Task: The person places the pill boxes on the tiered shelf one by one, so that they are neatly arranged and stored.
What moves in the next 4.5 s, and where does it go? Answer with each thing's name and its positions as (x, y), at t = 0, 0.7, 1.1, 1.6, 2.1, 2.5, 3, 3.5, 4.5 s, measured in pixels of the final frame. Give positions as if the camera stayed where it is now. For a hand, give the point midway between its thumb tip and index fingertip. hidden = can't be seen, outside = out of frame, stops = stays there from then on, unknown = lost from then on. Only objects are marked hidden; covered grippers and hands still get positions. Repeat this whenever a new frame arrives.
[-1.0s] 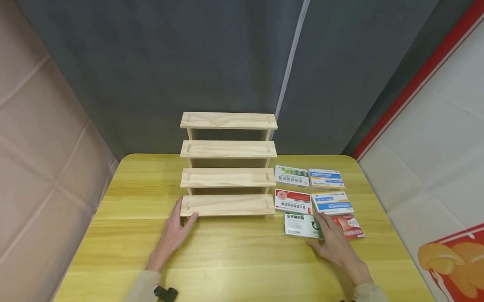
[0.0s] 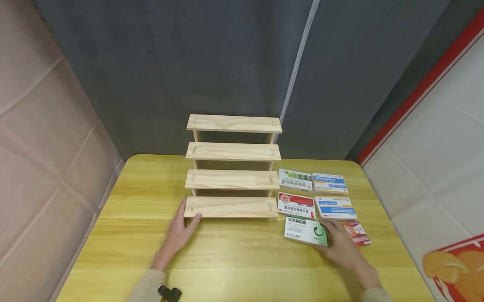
white and green pill box with a ring logo: (306, 232) (308, 227) (310, 217) (311, 207) (312, 195) (309, 188) (306, 180) (301, 174) (286, 155)
right hand: (318, 236) (322, 234) (326, 227) (325, 218) (326, 208) (322, 200) (318, 193) (314, 186) (298, 165)

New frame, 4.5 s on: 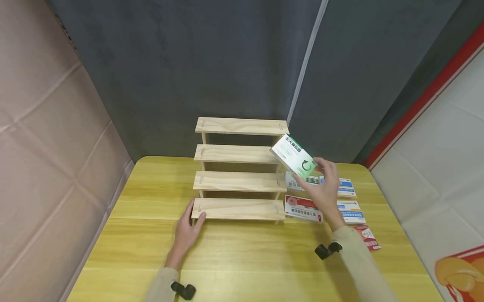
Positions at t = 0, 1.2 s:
white and green pill box with a ring logo: (293, 157) (269, 133)
right hand: (306, 168) (282, 141)

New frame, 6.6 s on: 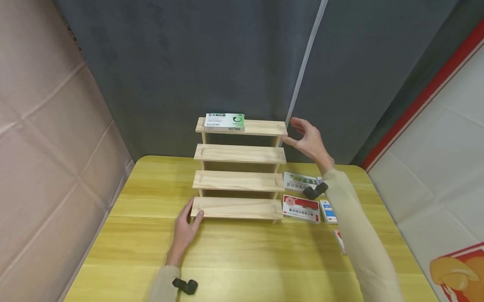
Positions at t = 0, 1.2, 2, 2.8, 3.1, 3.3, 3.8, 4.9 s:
right hand: (288, 128) (305, 152) (309, 168) (309, 186) (309, 192) (310, 197) (309, 206) (313, 210)

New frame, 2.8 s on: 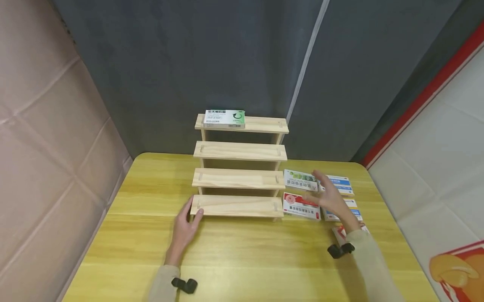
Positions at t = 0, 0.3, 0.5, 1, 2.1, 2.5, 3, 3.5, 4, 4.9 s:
red and white pill box: (302, 206) (302, 206) (302, 206) (302, 206) (303, 204) (306, 198) (310, 189) (311, 179) (312, 167) (309, 147)
right hand: (310, 184) (310, 190) (311, 195) (310, 204) (314, 208) (317, 204) (320, 197) (322, 187) (323, 176) (319, 156)

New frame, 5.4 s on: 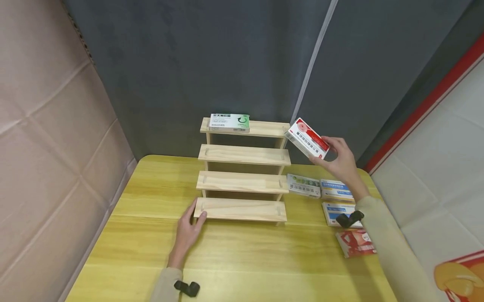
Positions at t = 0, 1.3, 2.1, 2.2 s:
red and white pill box: (307, 139) (294, 126) (283, 124) (282, 124)
right hand: (318, 149) (305, 131) (294, 125) (293, 125)

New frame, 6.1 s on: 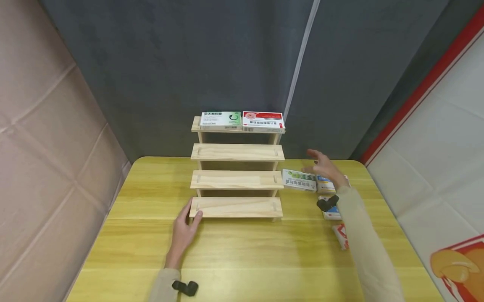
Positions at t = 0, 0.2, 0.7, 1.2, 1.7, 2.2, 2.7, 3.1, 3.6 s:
white pill box with a green plant picture: (299, 180) (299, 180) (299, 180) (299, 180) (299, 180) (299, 180) (299, 179) (303, 171) (309, 164)
right hand: (306, 159) (307, 163) (306, 172) (304, 177) (304, 181) (306, 183) (308, 183) (314, 177) (320, 170)

